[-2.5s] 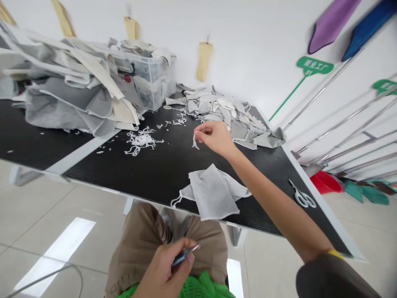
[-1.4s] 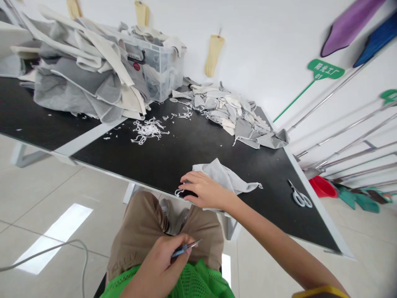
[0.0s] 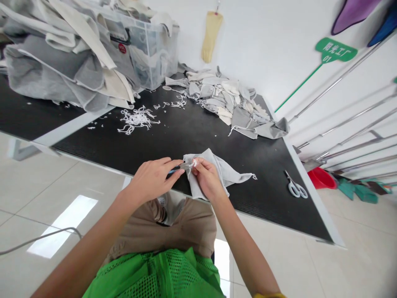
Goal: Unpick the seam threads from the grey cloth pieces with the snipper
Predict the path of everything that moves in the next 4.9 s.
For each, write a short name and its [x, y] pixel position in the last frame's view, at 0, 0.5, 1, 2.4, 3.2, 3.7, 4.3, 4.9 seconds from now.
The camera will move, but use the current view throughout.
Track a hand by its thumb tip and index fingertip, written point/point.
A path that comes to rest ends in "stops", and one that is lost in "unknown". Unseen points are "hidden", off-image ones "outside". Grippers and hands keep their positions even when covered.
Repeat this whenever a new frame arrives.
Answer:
blue thread snipper: [178, 167] [185, 166] [187, 167] [184, 169] [159, 174] [144, 202] [140, 205] [148, 204]
light grey cloth piece: [216, 171] [216, 171] [217, 171] [218, 172] [209, 176] stops
white seam thread wad: [195, 162] [196, 162] [197, 163] [199, 162] [201, 164] [197, 142] [143, 109] hidden
left hand: [182, 171]/[182, 163] [186, 169]/[185, 166] [188, 170]/[186, 168] [185, 170]/[184, 167] [165, 177]/[168, 170] [149, 202]/[155, 192] [142, 208]/[150, 196] [148, 210]/[156, 200]
right hand: [194, 162]/[192, 163] [195, 163]/[193, 163] [196, 163]/[195, 164] [197, 163]/[196, 164] [200, 162]/[199, 163] [193, 138]/[193, 142] [141, 104]/[140, 108] [135, 94]/[134, 99]

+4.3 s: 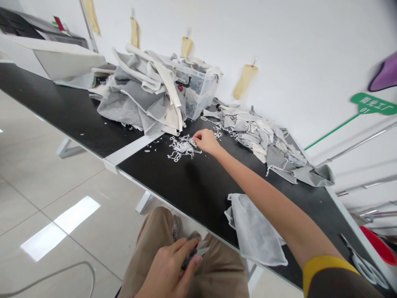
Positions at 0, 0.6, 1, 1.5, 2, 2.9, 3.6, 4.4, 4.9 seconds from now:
blue thread snipper: [194, 252] [198, 252] [203, 266] [229, 293] [245, 287] [329, 285] [330, 288] [339, 279] [341, 280]
white seam thread loop: [311, 238] [311, 238] [311, 238] [311, 238] [311, 238] [323, 259] [331, 282] [336, 287] [335, 289]
left hand: [198, 258]/[202, 242] [201, 261]/[206, 247] [207, 272]/[212, 257] outside/[238, 285] outside/[249, 274] [341, 291]/[323, 286] [348, 287]/[331, 289] [349, 286]/[336, 293] [351, 286]/[337, 295]
right hand: [195, 138]/[193, 141] [194, 130]/[190, 133] [214, 134]/[206, 132] [335, 239]/[327, 230] [321, 243]/[311, 236] [330, 255]/[321, 253] [340, 279]/[333, 281] [344, 283]/[337, 285] [343, 284]/[337, 284]

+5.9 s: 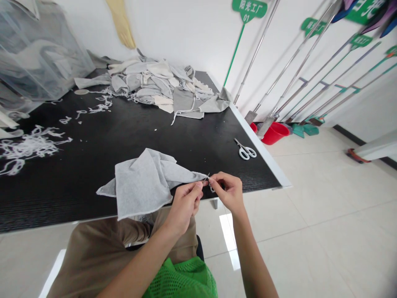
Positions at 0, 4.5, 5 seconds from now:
light grey cloth piece: [146, 182] [133, 185] [119, 188]
right hand: [210, 180]/[209, 184] [147, 176]/[136, 170] [133, 177]/[136, 178]

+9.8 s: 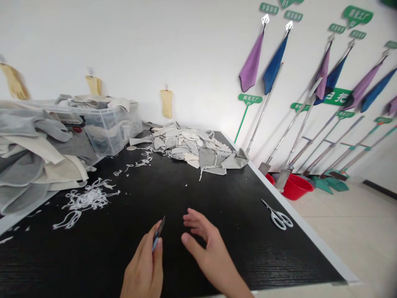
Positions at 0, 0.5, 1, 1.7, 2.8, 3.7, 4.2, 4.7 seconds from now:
blue thread snipper: [158, 233] [148, 236] [147, 237] [147, 240] [146, 242] [150, 240] [147, 242] [144, 243]
long thin fabric strip: [202, 172] [202, 172] [209, 164] [216, 149] [227, 144] [216, 165] [217, 165] [127, 185]
left hand: [160, 244]/[162, 224] [150, 234]/[154, 226] [152, 232]/[155, 228] [152, 236]/[156, 230] [153, 240]/[156, 233] [153, 239]/[157, 232] [149, 240]/[158, 237] [149, 239]/[157, 239]
right hand: [185, 231]/[188, 209] [211, 168]/[206, 162] [212, 158]/[210, 157] [220, 147]/[221, 151] [227, 98]/[223, 116] [206, 117]/[200, 134] [211, 144]/[212, 144] [136, 138]/[145, 126]

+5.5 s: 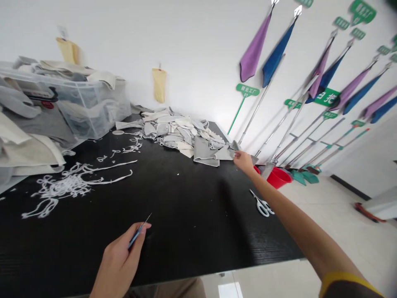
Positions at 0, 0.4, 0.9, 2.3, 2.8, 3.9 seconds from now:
blue thread snipper: [138, 233] [135, 235] [136, 232] [149, 209] [146, 222] [184, 140]
darker grey cloth piece: [227, 152] [230, 150] [224, 147] [195, 191] [185, 199] [243, 155]
left hand: [146, 231]/[147, 225] [146, 227]/[146, 226] [145, 226]/[146, 225] [169, 206]/[170, 208] [168, 212]/[161, 227] [202, 140]/[191, 153]
right hand: [236, 157]/[234, 152] [223, 161]/[216, 153] [233, 143]/[230, 140] [226, 112]/[208, 109] [183, 167]/[203, 130] [367, 24]/[287, 70]

